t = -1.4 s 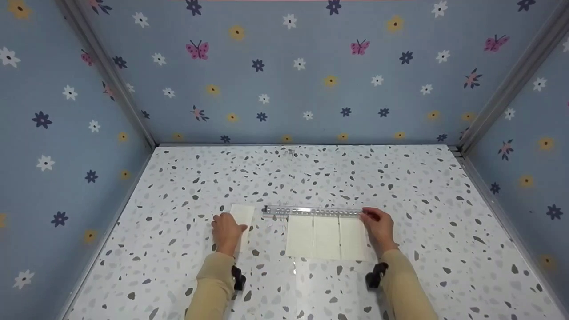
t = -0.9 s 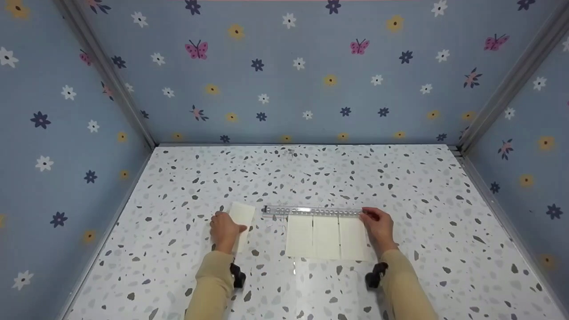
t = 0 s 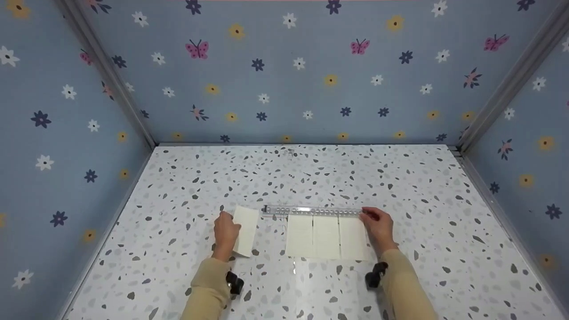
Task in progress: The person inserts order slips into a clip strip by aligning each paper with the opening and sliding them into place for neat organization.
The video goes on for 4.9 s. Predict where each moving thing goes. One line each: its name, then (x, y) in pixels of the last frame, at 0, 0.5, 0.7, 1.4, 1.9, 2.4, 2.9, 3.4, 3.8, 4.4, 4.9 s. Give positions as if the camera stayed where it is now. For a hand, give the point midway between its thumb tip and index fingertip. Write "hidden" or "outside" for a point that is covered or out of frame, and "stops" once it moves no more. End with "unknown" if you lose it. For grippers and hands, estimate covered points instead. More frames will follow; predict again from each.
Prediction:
cream paper order slip: (244, 231) (246, 231) (248, 231) (252, 232) (256, 235) (262, 236) (267, 235) (270, 234) stops
left hand: (228, 218) (232, 218) (232, 218) (235, 223) (240, 225) (247, 224) (251, 222) (254, 221) (256, 220) stops

